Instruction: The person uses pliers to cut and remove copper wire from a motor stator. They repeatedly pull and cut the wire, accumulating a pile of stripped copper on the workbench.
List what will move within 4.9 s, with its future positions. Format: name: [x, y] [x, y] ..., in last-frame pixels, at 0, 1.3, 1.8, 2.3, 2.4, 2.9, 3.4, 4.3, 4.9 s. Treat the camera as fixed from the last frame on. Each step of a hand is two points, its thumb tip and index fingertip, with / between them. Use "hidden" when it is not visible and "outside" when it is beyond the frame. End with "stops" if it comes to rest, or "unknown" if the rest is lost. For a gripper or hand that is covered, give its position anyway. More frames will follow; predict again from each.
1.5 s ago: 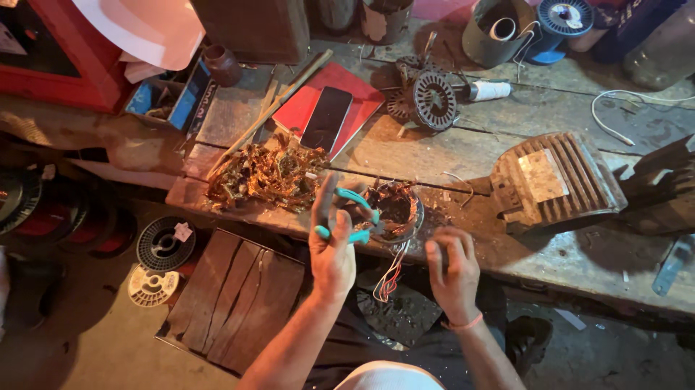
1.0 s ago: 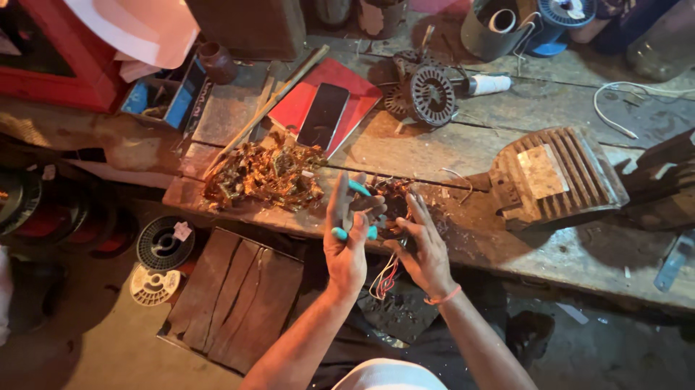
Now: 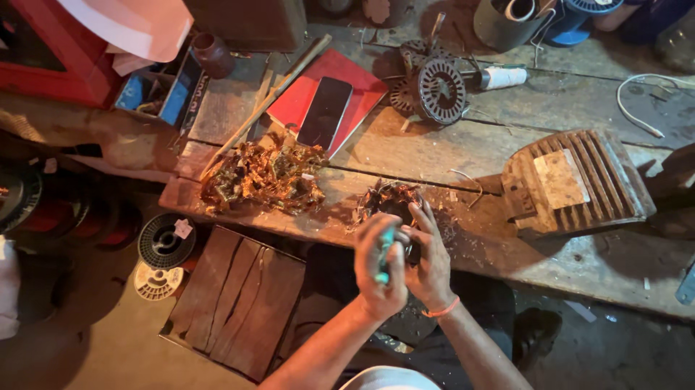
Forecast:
teal-handled cutting pliers: [386, 251] [373, 203] [387, 271] [382, 268] [385, 263] [374, 254] [378, 257] stops
left hand: [392, 242]/[390, 217] [387, 178]/[388, 188] [409, 304]/[400, 295] [393, 293]/[379, 269] [390, 288]/[370, 262] [383, 262]/[389, 262] [389, 268]/[387, 270] [392, 271]/[390, 273] [391, 260]/[396, 268]
right hand: [394, 244]/[407, 224] [388, 249]/[406, 227] [399, 253]/[400, 221] [395, 252]/[400, 226] [396, 252]/[401, 226] [405, 254]/[396, 224] [398, 232]/[399, 225] stops

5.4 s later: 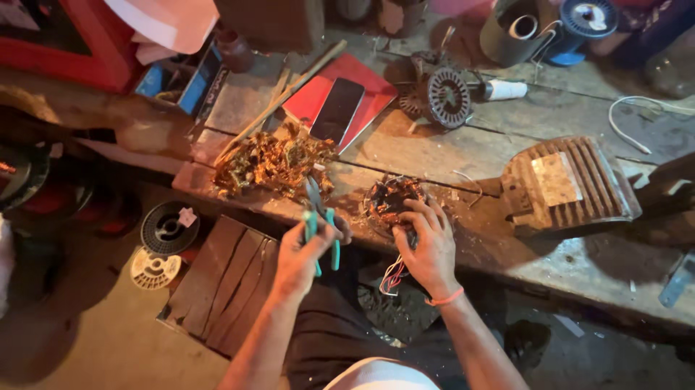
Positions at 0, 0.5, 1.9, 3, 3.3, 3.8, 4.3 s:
teal-handled cutting pliers: [319, 224] [390, 216] [375, 207] [372, 274] [378, 272] [376, 263] [375, 261]
left hand: [330, 232]/[335, 231] [394, 227]/[392, 212] [388, 218]/[383, 207] [384, 288]/[387, 273] [385, 284]/[392, 272] [386, 261]/[390, 264] [389, 268]/[389, 265]
right hand: [399, 226]/[402, 216] [407, 222]/[408, 214] [407, 232]/[405, 216] [396, 225]/[398, 219] [406, 238]/[403, 222] stops

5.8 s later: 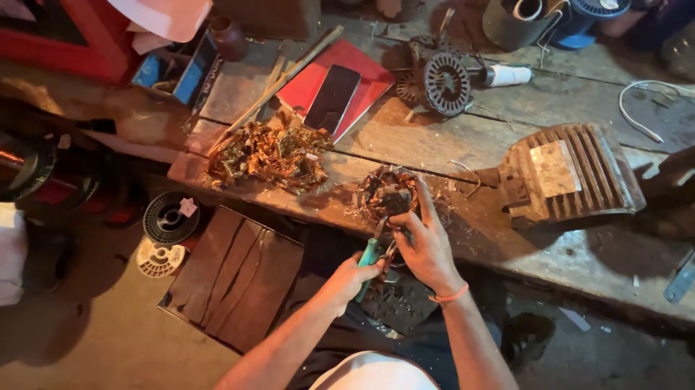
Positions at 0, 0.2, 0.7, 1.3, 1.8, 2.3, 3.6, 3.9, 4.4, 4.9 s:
teal-handled cutting pliers: [369, 256] [370, 252] [370, 249] [323, 269] [331, 274] [334, 276] [336, 278] [337, 278] [347, 274] [356, 259]
left hand: [382, 260]/[383, 260] [383, 263]/[385, 259] [377, 251]/[387, 257] [336, 269]/[344, 276] [343, 274]/[351, 284] [345, 274]/[350, 284] [349, 278]/[349, 287] [350, 279]/[350, 290] [355, 287]/[338, 272] [365, 271]/[362, 277]
right hand: [395, 233]/[393, 221] [396, 232]/[395, 220] [395, 235]/[398, 218] [395, 204]/[397, 197] [381, 226]/[393, 211] [380, 201]/[398, 206] [364, 210]/[374, 211] [384, 203]/[389, 201] [385, 225]/[390, 212] [379, 219]/[386, 201]

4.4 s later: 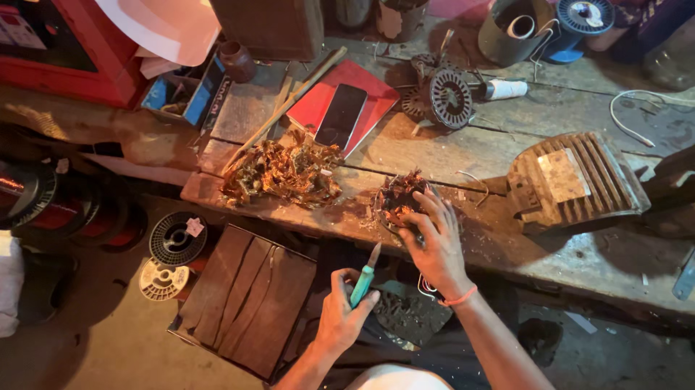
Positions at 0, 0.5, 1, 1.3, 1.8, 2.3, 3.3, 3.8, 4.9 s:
teal-handled cutting pliers: [364, 282] [373, 266] [376, 269] [375, 266] [378, 270] [381, 268] [379, 267] [381, 260] [383, 269]
left hand: [373, 294]/[355, 280] [382, 277]/[379, 284] [383, 277]/[387, 282] [384, 280]/[392, 272] [390, 291]/[394, 272] [393, 276]/[394, 278] [393, 277]/[392, 275] [392, 264]/[393, 274] [397, 281]/[396, 278]
right hand: [402, 231]/[406, 217] [395, 225]/[401, 207] [400, 224]/[403, 217] [404, 223]/[404, 217] [411, 234]/[408, 218] [410, 233]/[408, 222] [407, 233]/[407, 223] [407, 227]/[406, 219] [410, 227]/[410, 202]

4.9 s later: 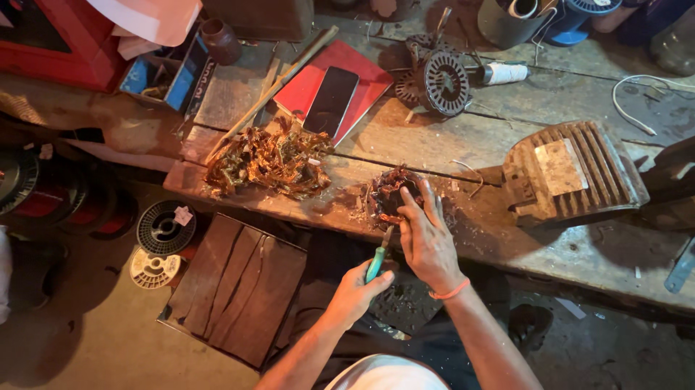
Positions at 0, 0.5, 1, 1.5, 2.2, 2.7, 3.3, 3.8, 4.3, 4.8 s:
left hand: [390, 275]/[390, 272] [396, 271]/[395, 273] [392, 268]/[379, 271] [389, 265]/[390, 271] [383, 254]/[367, 249] [389, 279]/[390, 261] [390, 271]/[391, 272] [391, 266]/[380, 279] [386, 262]/[369, 265] [386, 261]/[383, 263]
right hand: [404, 222]/[404, 196] [406, 231]/[399, 221] stops

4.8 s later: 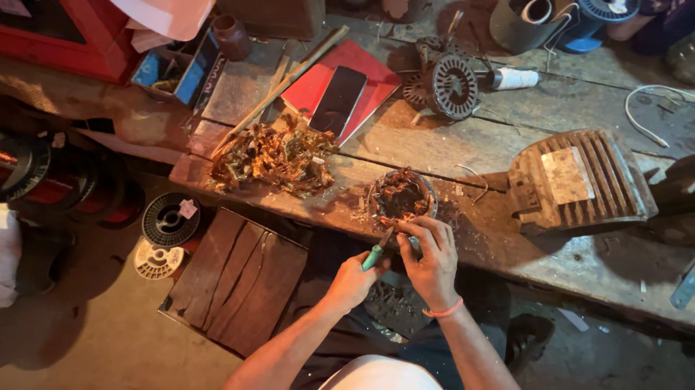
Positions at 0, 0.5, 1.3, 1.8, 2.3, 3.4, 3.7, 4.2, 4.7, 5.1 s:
teal-handled cutting pliers: [372, 257] [373, 255] [374, 261] [374, 260] [372, 257] [340, 232] [365, 268] [375, 261] stops
left hand: [387, 263]/[384, 265] [384, 257]/[384, 266] [386, 273]/[386, 270] [385, 264]/[377, 277] [386, 267]/[367, 273] [350, 229]/[358, 244] [376, 280]/[366, 280] [389, 273]/[380, 278] [387, 261]/[374, 274] [391, 271]/[388, 264]

